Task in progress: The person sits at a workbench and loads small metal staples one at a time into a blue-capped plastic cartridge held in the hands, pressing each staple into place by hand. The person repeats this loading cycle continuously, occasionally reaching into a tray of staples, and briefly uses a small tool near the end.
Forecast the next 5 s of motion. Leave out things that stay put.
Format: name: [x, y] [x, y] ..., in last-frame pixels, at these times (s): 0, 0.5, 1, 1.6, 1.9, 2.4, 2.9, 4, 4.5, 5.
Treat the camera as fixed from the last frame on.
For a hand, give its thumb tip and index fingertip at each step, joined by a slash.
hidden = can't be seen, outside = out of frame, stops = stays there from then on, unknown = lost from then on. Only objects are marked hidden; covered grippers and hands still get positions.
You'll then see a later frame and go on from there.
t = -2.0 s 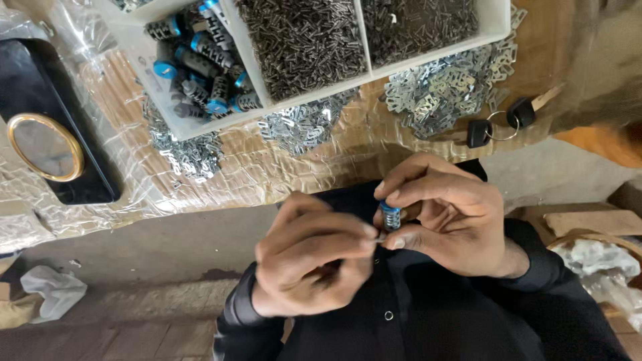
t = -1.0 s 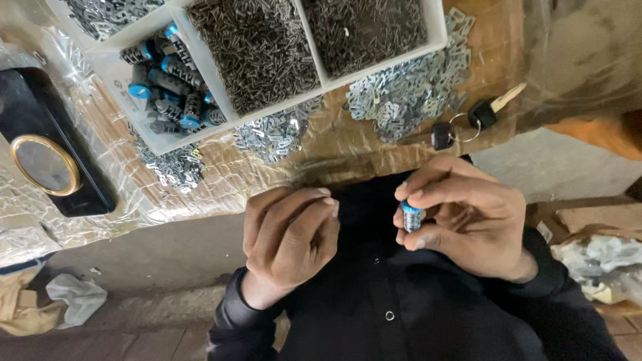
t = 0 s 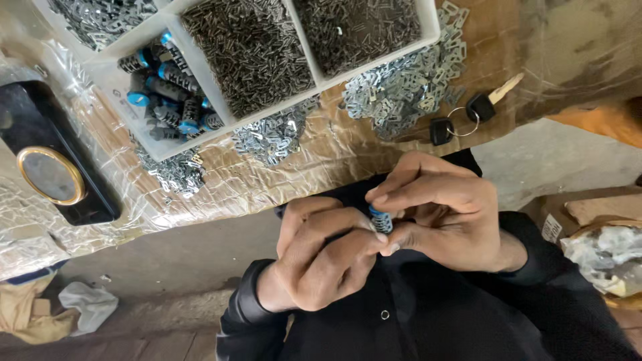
blue-capped lock cylinder: [381, 220] [403, 216] [538, 148] [340, 229] [351, 227] hidden hidden hidden hidden hidden
blue-capped lock cylinder: hidden hidden hidden hidden hidden hidden [240, 78] [281, 34] [273, 40] [269, 46]
two black-headed keys on a ring: [462, 120] [462, 120] [467, 117] [285, 248] [276, 253] hidden hidden hidden hidden hidden
left hand: [380, 232]/[371, 230] [400, 234]/[407, 231] [446, 135]/[461, 107] [314, 236]/[293, 227] [327, 250]/[303, 239] [192, 103]/[154, 77] [201, 61]/[180, 42] [245, 56]/[192, 14] [246, 55]/[192, 24] [251, 62]/[205, 51]
right hand: [392, 238]/[382, 200] [413, 233]/[410, 199] [533, 157]/[542, 139] [358, 229]/[351, 218] [362, 215]/[356, 214] [355, 159]/[351, 123] [273, 67]/[235, 39] [295, 50]/outside [284, 49]/outside [279, 51]/[258, 17]

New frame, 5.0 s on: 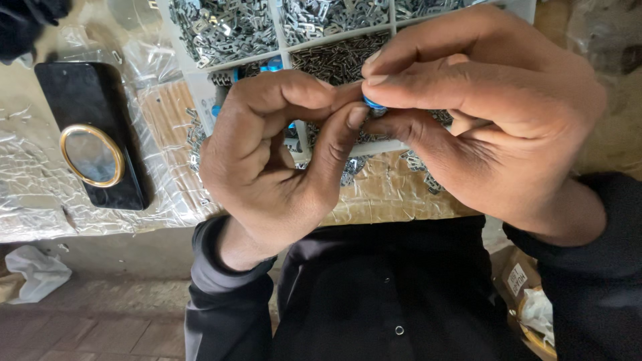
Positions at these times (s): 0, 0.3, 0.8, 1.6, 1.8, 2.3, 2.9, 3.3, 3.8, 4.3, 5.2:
blue-capped lock cylinder: [375, 105] [393, 70] [390, 74] [407, 49] [395, 70] [397, 67] [407, 58] [390, 80] [387, 100] [386, 108] [365, 188]
left hand: [349, 111]/[317, 97] [343, 74]/[338, 77] [364, 98]/[356, 82] [375, 87]/[355, 82] [363, 86]/[347, 82] [370, 90]/[358, 78] [371, 78]/[350, 64] [356, 90]/[339, 83] [356, 113]/[329, 109] [363, 117]/[325, 109] [368, 173]/[336, 133]
right hand: [378, 109]/[379, 83] [392, 91]/[397, 35] [402, 94]/[412, 45] [402, 99]/[414, 49] [395, 96]/[412, 30] [403, 97]/[421, 41] [404, 96]/[415, 55] [401, 100]/[419, 48] [394, 107]/[405, 73] [394, 121]/[401, 86] [372, 173]/[357, 159]

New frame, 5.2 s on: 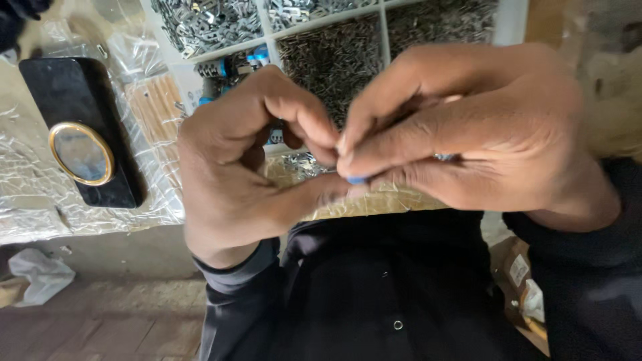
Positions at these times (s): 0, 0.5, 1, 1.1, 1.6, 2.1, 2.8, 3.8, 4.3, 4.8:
blue-capped lock cylinder: [356, 178] [474, 249] [432, 245] [445, 251] [604, 205] [527, 230] [434, 278] [429, 257] [393, 243] [350, 262]
two black-headed keys on a ring: hidden hidden hidden hidden [521, 176] [505, 175] stops
left hand: [359, 163]/[324, 121] [487, 44]/[526, 18] [382, 111]/[433, 85] [282, 218]/[302, 214] [451, 208]/[465, 198] [397, 195]/[384, 155] [412, 187]/[399, 138] [367, 223]/[370, 215] [384, 258]/[389, 254] [287, 202]/[253, 175]
right hand: [363, 162]/[346, 147] [464, 263]/[480, 234] [431, 260]/[440, 240] [441, 265]/[453, 248] [543, 201]/[622, 167] [505, 244]/[554, 204] [429, 289]/[441, 269] [425, 273]/[434, 247] [400, 263]/[398, 233] [356, 278]/[347, 246]

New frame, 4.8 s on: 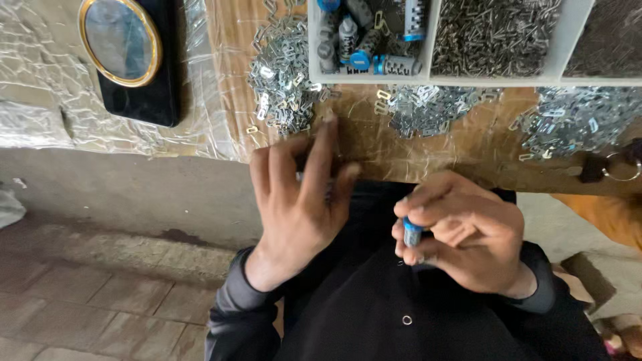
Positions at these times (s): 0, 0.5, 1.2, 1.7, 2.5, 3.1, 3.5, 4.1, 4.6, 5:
blue-capped lock cylinder: [412, 233] [429, 234] [440, 237] [448, 239] [452, 246] [500, 235] [445, 241] [524, 244] [504, 230] [454, 228]
left hand: [342, 158]/[321, 116] [344, 186]/[350, 179] [416, 256]/[429, 237] [338, 175]/[328, 178] [442, 264]/[461, 254] [442, 225]/[457, 214] [426, 254]/[447, 245] [425, 192]/[455, 176] [402, 145]/[412, 143] [450, 238]/[452, 231]
right hand: [413, 251]/[415, 214] [424, 253]/[429, 215] [417, 256]/[417, 223] [447, 261]/[455, 222] [458, 268]/[449, 228] [495, 258]/[508, 214] [444, 256]/[448, 226] [515, 266]/[537, 220] [494, 252]/[520, 206] [456, 245]/[468, 212]

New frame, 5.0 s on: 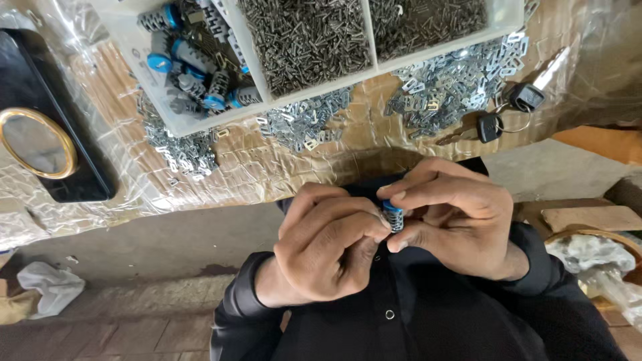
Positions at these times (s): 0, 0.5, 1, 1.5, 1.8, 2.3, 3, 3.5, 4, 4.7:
blue-capped lock cylinder: [393, 216] [435, 214] [455, 227] [397, 208] [399, 205] [578, 158] [350, 285] hidden hidden hidden
blue-capped lock cylinder: hidden hidden hidden hidden hidden hidden hidden [267, 119] outside [360, 21]
two black-headed keys on a ring: [511, 115] [511, 115] [511, 115] [511, 115] [511, 115] [521, 113] [299, 329] hidden hidden hidden
left hand: [386, 229]/[376, 224] [406, 203]/[407, 179] [387, 188]/[399, 174] [340, 223]/[345, 228] [389, 215]/[389, 220] [479, 141]/[502, 110] [317, 262]/[325, 255] [261, 118]/[234, 116] [294, 18]/outside [324, 43]/[290, 28]
right hand: [401, 232]/[402, 197] [435, 230]/[434, 196] [453, 246]/[461, 204] [399, 228]/[400, 188] [404, 226]/[405, 191] [588, 167]/[588, 143] [372, 261]/[357, 194] [331, 95]/[298, 56] outside [369, 43]/outside

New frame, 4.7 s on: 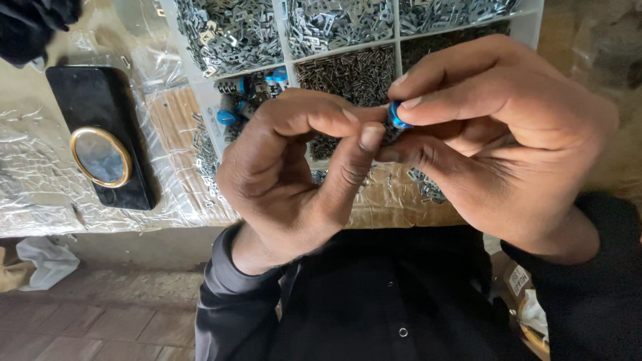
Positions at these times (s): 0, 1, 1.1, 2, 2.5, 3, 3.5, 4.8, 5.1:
blue-capped lock cylinder: [395, 120] [387, 125] [387, 125] [388, 122] [408, 97] [390, 121] [400, 107] [390, 114] [389, 114]
left hand: [365, 135]/[341, 123] [364, 140]/[333, 128] [366, 139]/[337, 134] [357, 139]/[329, 141] [369, 101]/[357, 88] [364, 135]/[320, 112] [371, 97]/[352, 86] [383, 127]/[363, 114] [381, 124]/[360, 115]
right hand: [399, 135]/[417, 105] [392, 136]/[399, 107] [393, 136]/[394, 106] [392, 132]/[408, 91] [402, 116]/[426, 63] [401, 132]/[411, 98] [412, 125]/[431, 76] [410, 132]/[408, 107] [405, 127]/[402, 104]

